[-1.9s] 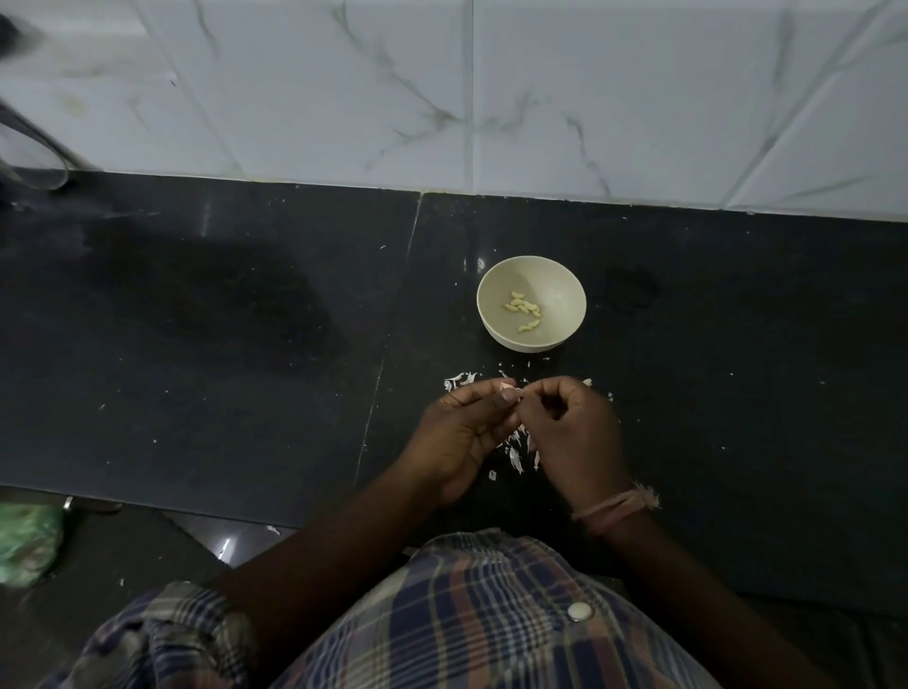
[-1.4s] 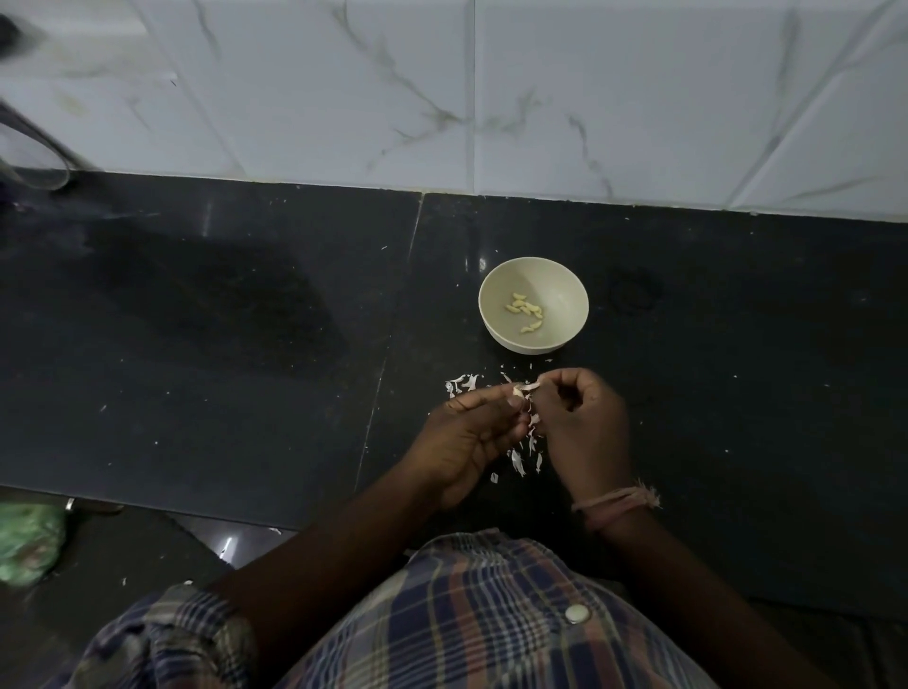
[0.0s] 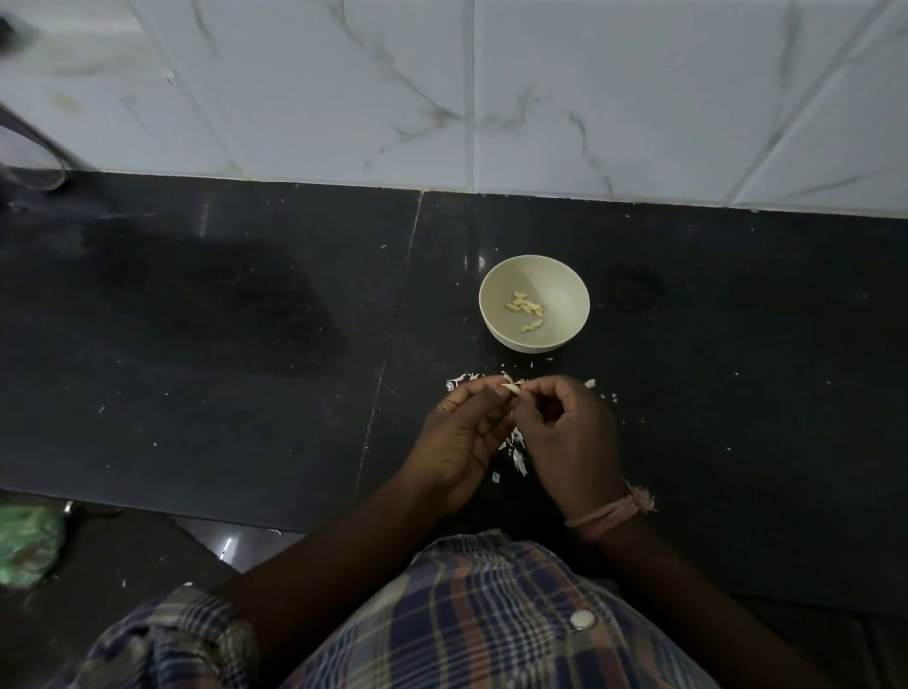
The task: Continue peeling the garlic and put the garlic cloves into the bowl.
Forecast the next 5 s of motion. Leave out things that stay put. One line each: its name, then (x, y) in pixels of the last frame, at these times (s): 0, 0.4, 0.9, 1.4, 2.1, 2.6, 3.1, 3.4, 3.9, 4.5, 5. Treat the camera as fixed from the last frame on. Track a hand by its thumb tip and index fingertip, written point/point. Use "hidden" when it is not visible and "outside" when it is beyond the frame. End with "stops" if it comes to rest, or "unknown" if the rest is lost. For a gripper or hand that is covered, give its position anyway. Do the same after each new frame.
small garlic clove: (512, 388) (508, 388) (509, 392) (513, 388) (515, 387) (514, 389) (512, 394) (512, 391) (522, 389) (517, 388) (530, 381)
left hand: (506, 391)/(510, 381) (504, 393)/(509, 382) (505, 398)/(514, 389) (515, 399)/(520, 383) (507, 390)/(517, 380) (504, 391)/(512, 380) (507, 395)/(519, 393) (503, 393)/(509, 386) (508, 394)/(514, 386) (510, 387)/(518, 390) (483, 395)/(497, 408)
right hand: (521, 401)/(522, 392) (517, 401)/(520, 394) (517, 410)/(517, 406) (514, 392)/(519, 400) (543, 380)/(544, 406) (522, 394)/(519, 386) (521, 397)/(514, 385) (514, 398)/(511, 385) (526, 394)/(531, 391) (528, 393)/(519, 380) (524, 391)/(515, 380)

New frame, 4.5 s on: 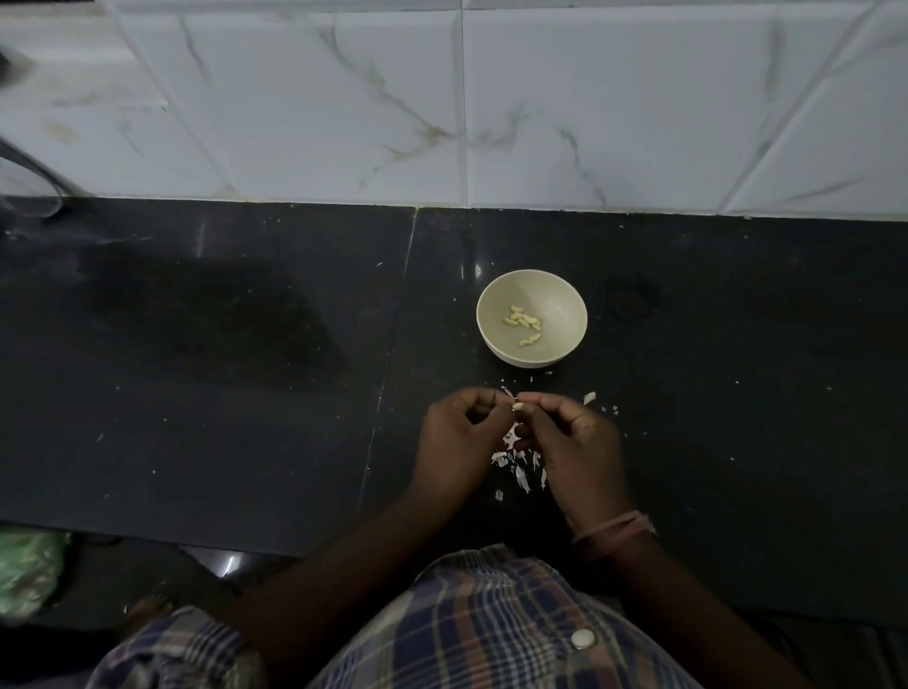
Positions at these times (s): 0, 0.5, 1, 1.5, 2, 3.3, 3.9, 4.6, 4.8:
left hand: (510, 406)/(518, 408) (484, 413)/(498, 426) (501, 409)/(503, 427) (500, 414)/(507, 412) (512, 404)/(523, 402) (509, 399)/(521, 398) (520, 400)/(526, 398) (516, 405)/(508, 388) (515, 403)/(503, 384)
right hand: (529, 411)/(519, 398) (525, 409)/(515, 398) (532, 406)/(528, 388) (536, 409)/(526, 394) (531, 411)/(522, 401) (531, 408)/(530, 403) (528, 414)/(531, 412) (524, 407)/(524, 404) (519, 407)/(517, 403)

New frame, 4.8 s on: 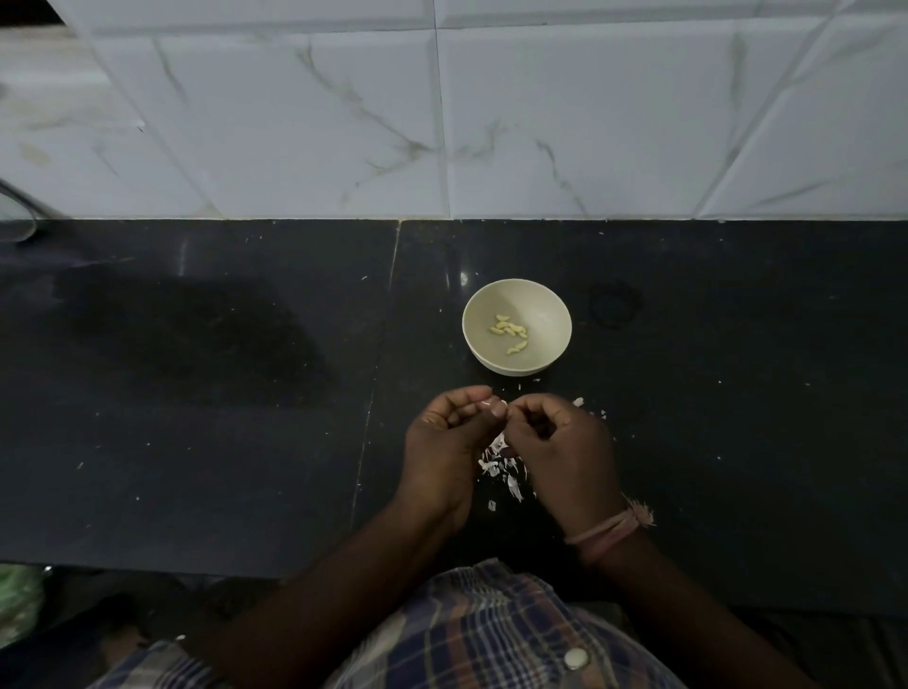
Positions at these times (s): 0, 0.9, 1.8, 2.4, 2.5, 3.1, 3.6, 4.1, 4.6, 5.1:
small garlic clove: (505, 406) (510, 406) (505, 408) (512, 396) (514, 396) (528, 399) (525, 372) (527, 360) hidden hidden
left hand: (503, 413)/(490, 394) (506, 410)/(502, 390) (496, 401)/(493, 388) (502, 391)/(500, 382) (506, 393)/(502, 382) (523, 399)/(506, 381) (506, 384)/(484, 377) (493, 408)/(474, 401) (488, 413)/(503, 401) (512, 397)/(543, 425)
right hand: (507, 417)/(505, 412) (513, 408)/(512, 419) (538, 394)/(540, 442) (523, 403)/(527, 386) (525, 401)/(529, 389) (532, 402)/(541, 384) (533, 375)/(544, 364) (535, 361)/(547, 360) (536, 385)/(535, 378) (494, 442)/(483, 419)

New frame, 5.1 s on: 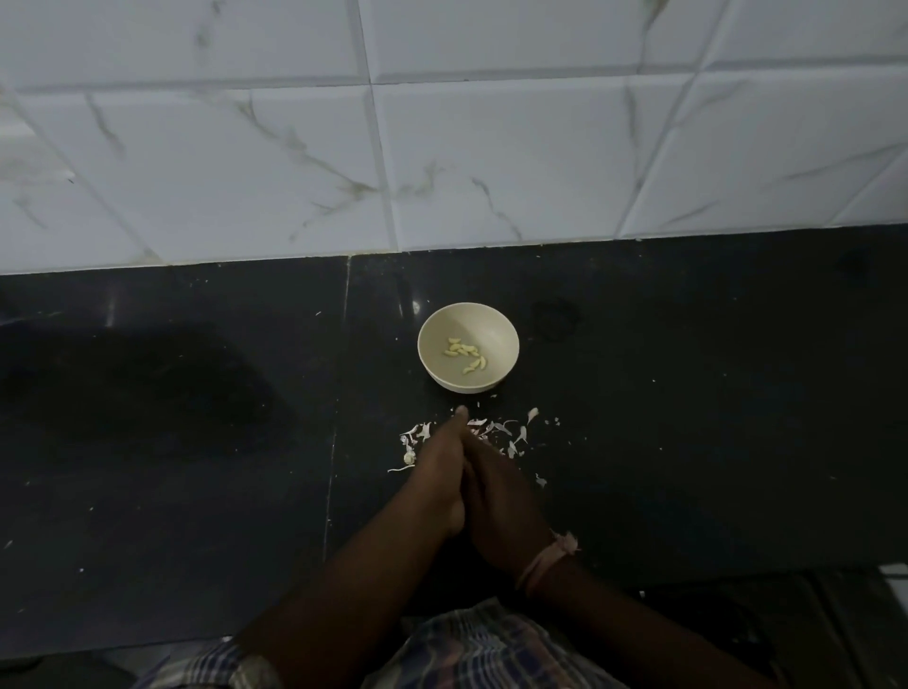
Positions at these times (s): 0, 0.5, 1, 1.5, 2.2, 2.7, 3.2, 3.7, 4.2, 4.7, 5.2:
small garlic clove: hidden hidden hidden (488, 447) (487, 441) (473, 440) (473, 439) (477, 441) (475, 434) (473, 431) (457, 431)
left hand: (471, 413)/(502, 435) (462, 448)/(474, 439) (482, 454)/(493, 446) (483, 461)/(495, 454) (477, 439)/(490, 452) (465, 445)/(474, 446) (470, 451)/(473, 439) (471, 456)/(479, 445) (467, 440)/(471, 425) (463, 435)/(472, 424) (451, 433)/(460, 423)
right hand: (458, 457)/(446, 436) (522, 443)/(517, 448) (520, 450)/(525, 456) (495, 455)/(492, 442) (489, 446)/(491, 440) (481, 447)/(473, 443) (477, 445)/(474, 441) (476, 451)/(470, 448) (481, 436)/(474, 443) (476, 437)/(468, 446) (497, 434)/(483, 447)

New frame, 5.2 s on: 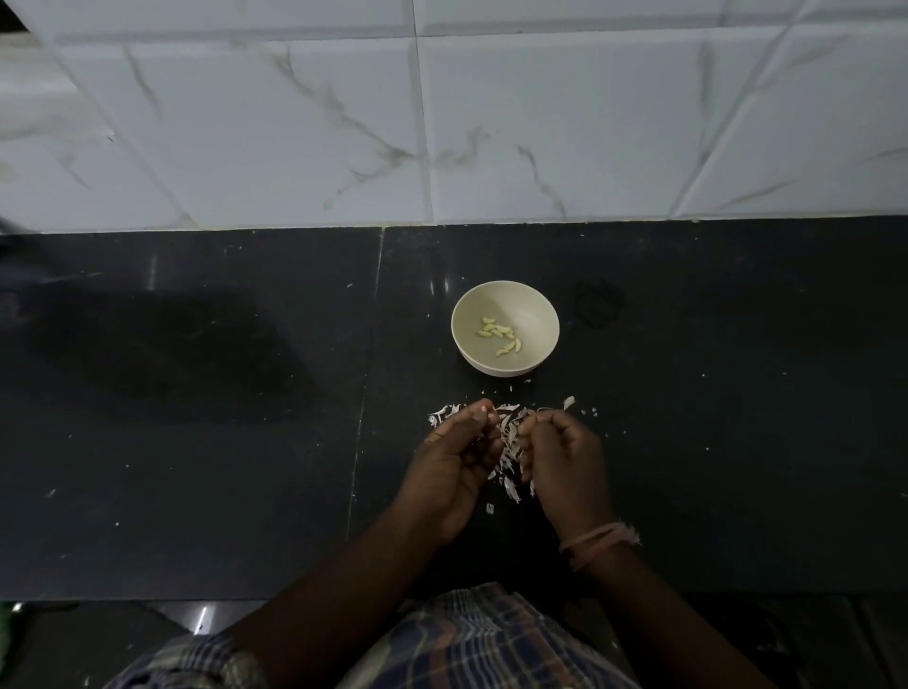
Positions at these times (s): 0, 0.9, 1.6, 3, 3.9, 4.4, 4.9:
small garlic clove: (491, 416) (508, 426) (504, 432) (502, 414) (509, 413) (506, 415) (502, 417)
left hand: (484, 417)/(494, 408) (503, 434)/(508, 430) (501, 438)/(510, 446) (499, 424)/(507, 420) (484, 430)/(486, 439) (497, 422)/(501, 409) (494, 421)/(498, 417)
right hand: (534, 422)/(518, 435) (521, 426)/(513, 420) (515, 435)/(504, 432) (504, 424)/(502, 411) (512, 419)/(508, 411) (509, 419)/(503, 413) (504, 426)/(499, 417)

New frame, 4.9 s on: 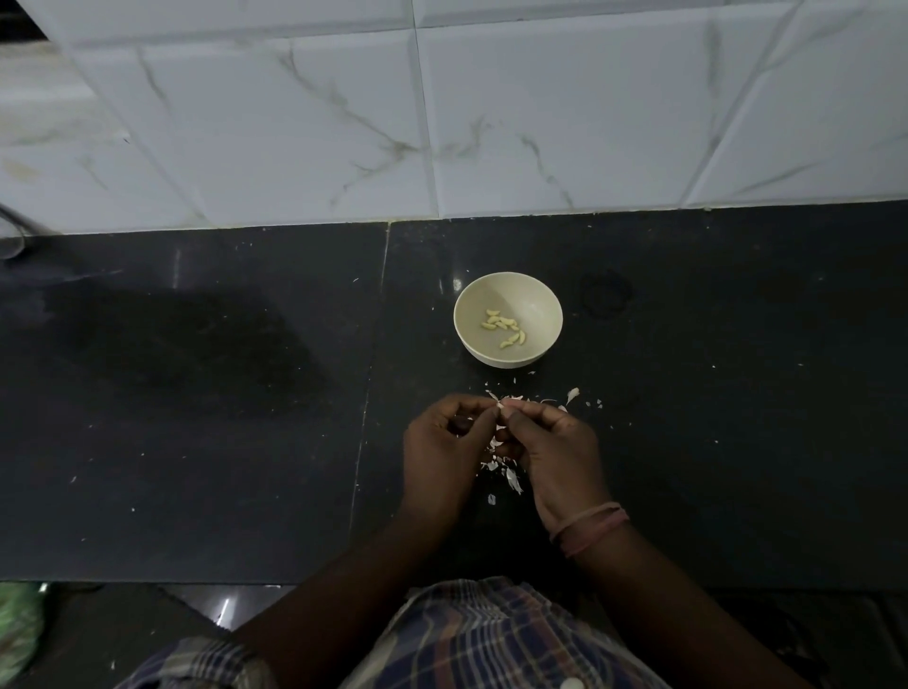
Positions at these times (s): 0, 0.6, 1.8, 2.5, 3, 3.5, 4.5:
right hand: (504, 416)/(498, 407) (500, 419)/(492, 398) (505, 409)/(504, 393) (504, 421)/(498, 414) (506, 413)/(500, 410) (504, 416)/(498, 416) (513, 395)/(504, 405)

